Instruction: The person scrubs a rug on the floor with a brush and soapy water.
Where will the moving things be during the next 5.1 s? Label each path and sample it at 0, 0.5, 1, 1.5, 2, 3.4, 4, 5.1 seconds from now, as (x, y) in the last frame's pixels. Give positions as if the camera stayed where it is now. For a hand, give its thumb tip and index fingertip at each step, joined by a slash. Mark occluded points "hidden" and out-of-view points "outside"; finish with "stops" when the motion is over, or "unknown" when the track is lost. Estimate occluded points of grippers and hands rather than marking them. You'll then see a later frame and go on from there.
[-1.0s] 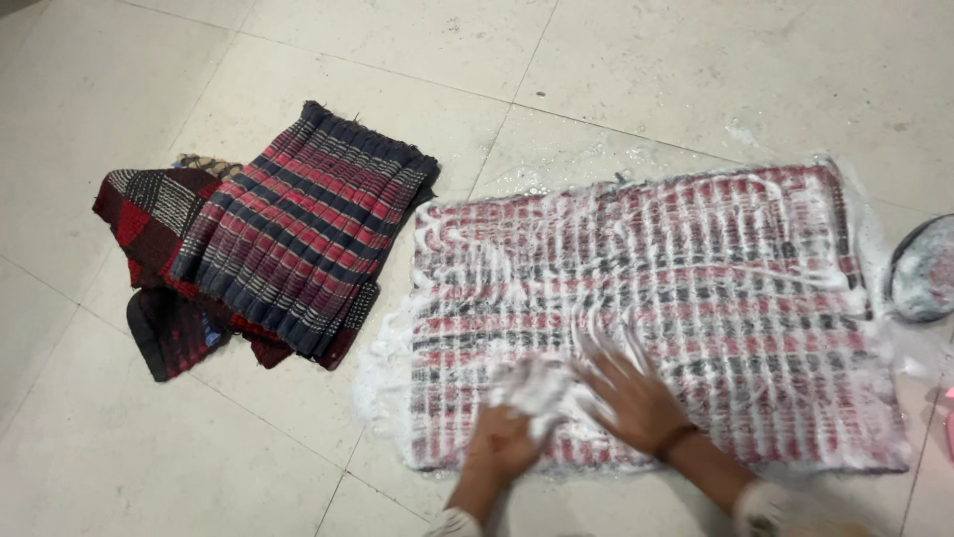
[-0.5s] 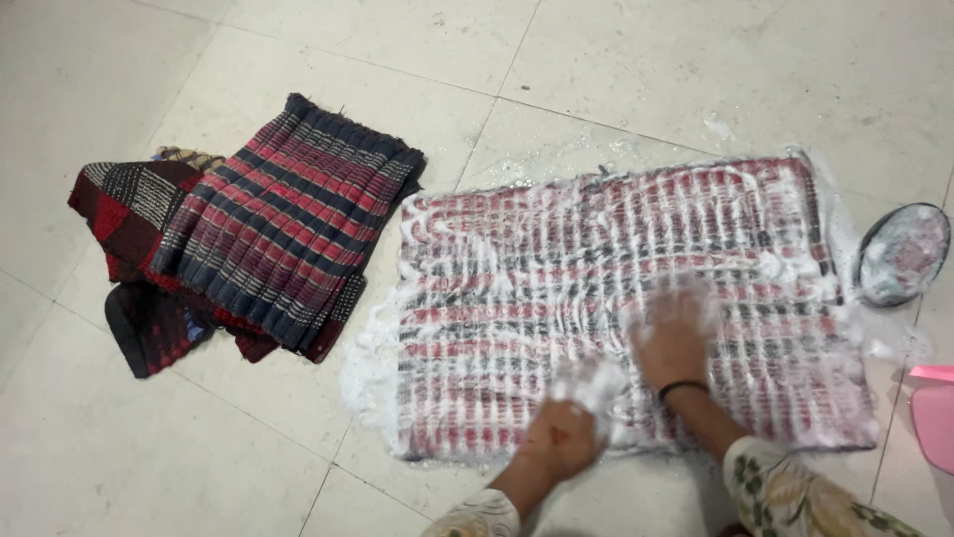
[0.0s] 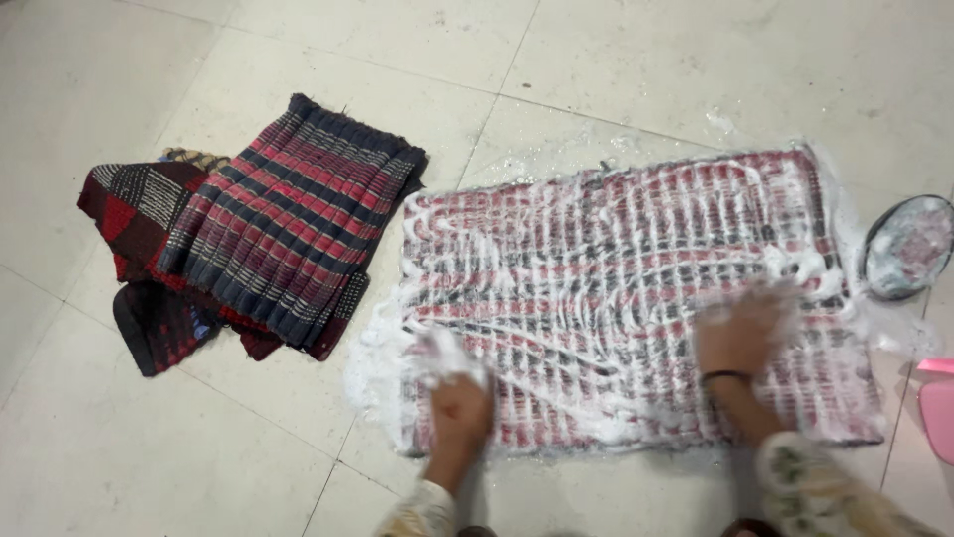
left hand: (513, 404)/(496, 413) (464, 406)/(442, 423) (440, 406)/(415, 415) (559, 427)/(536, 421) (487, 358)/(463, 332) (470, 355)/(455, 335) (468, 352)/(456, 331) (464, 363)/(457, 332)
right hand: (719, 295)/(770, 268) (758, 350)/(769, 311) (640, 479)/(608, 453) (626, 333)/(624, 309) (728, 270)/(788, 248) (470, 268)/(459, 251) (391, 279)/(380, 253) (648, 294)/(660, 248)

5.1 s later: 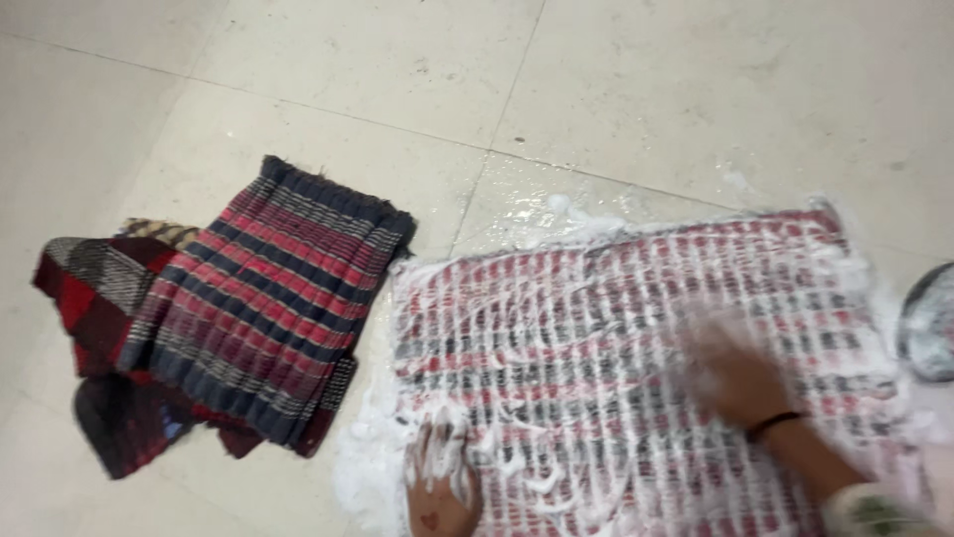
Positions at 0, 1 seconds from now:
left hand: (469, 448)/(459, 414) (626, 448)/(615, 410)
right hand: (665, 369)/(674, 316) (660, 383)/(674, 340)

